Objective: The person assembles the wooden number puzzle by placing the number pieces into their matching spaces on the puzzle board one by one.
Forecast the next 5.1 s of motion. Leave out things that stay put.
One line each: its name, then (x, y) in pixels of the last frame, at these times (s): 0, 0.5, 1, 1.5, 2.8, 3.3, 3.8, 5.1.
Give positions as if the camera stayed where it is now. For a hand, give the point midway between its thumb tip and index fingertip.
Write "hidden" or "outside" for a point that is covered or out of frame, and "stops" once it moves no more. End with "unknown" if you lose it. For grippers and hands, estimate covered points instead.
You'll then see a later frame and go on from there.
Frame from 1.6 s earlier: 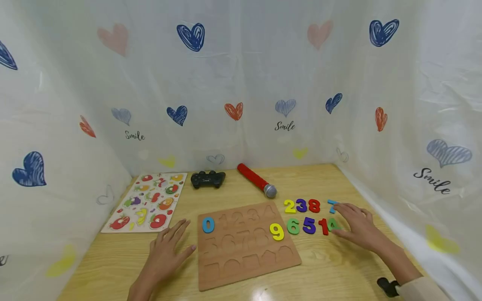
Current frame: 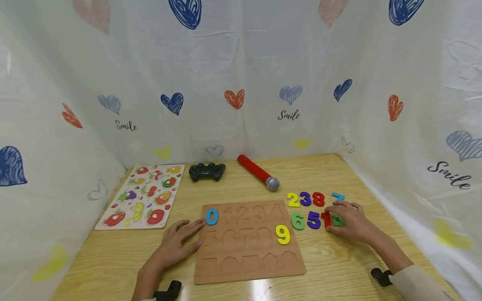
red number 1 piece: (327, 219) (317, 215) (304, 212) (294, 212) (262, 212) (251, 210) (242, 211) (229, 216)
right hand: (325, 222) (317, 218) (304, 215) (293, 215) (260, 216) (249, 214) (238, 215) (225, 219)

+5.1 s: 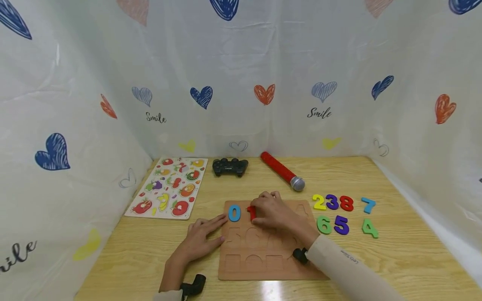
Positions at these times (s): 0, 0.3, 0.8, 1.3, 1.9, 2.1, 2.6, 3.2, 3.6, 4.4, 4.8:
right hand: (249, 217) (247, 218) (251, 216) (268, 217) (290, 215) (295, 214) (308, 210) (315, 206) stops

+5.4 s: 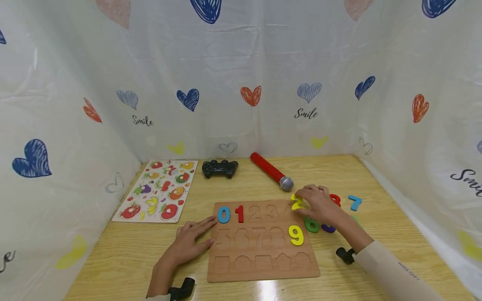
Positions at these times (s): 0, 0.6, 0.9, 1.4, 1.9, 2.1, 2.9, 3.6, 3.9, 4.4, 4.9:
yellow number 2 piece: (297, 202) (288, 204) (285, 205) (279, 206) (274, 208) (271, 209) (262, 211) (258, 212) stops
right hand: (293, 207) (283, 209) (280, 211) (275, 212) (269, 214) (266, 215) (258, 216) (254, 216) stops

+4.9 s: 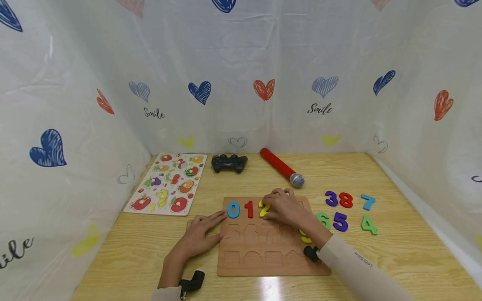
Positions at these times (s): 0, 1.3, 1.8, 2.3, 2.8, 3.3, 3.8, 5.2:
right hand: (260, 213) (282, 212) (296, 214) (306, 212) (317, 213) (325, 210) (329, 203) (326, 200)

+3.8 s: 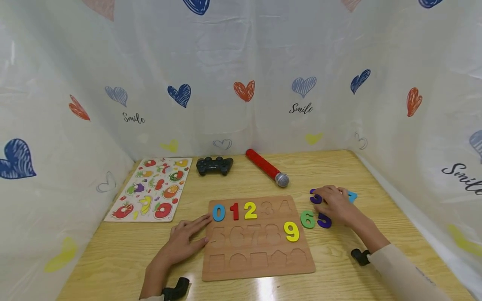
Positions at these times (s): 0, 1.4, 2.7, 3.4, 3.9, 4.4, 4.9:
purple number 3 piece: (316, 196) (312, 197) (295, 202) (286, 204) (280, 205) (275, 207) (271, 208)
right hand: (312, 201) (310, 198) (293, 206) (283, 208) (276, 209) (272, 210) (267, 211)

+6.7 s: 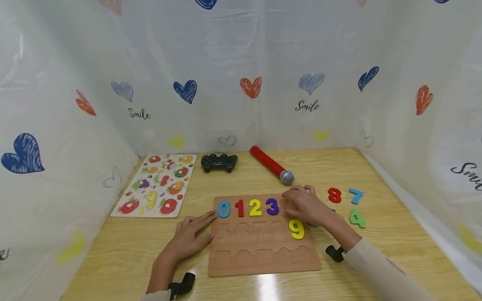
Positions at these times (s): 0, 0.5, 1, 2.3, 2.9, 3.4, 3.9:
right hand: (282, 207) (294, 210) (307, 212) (340, 217) (349, 218) (353, 219) (354, 218)

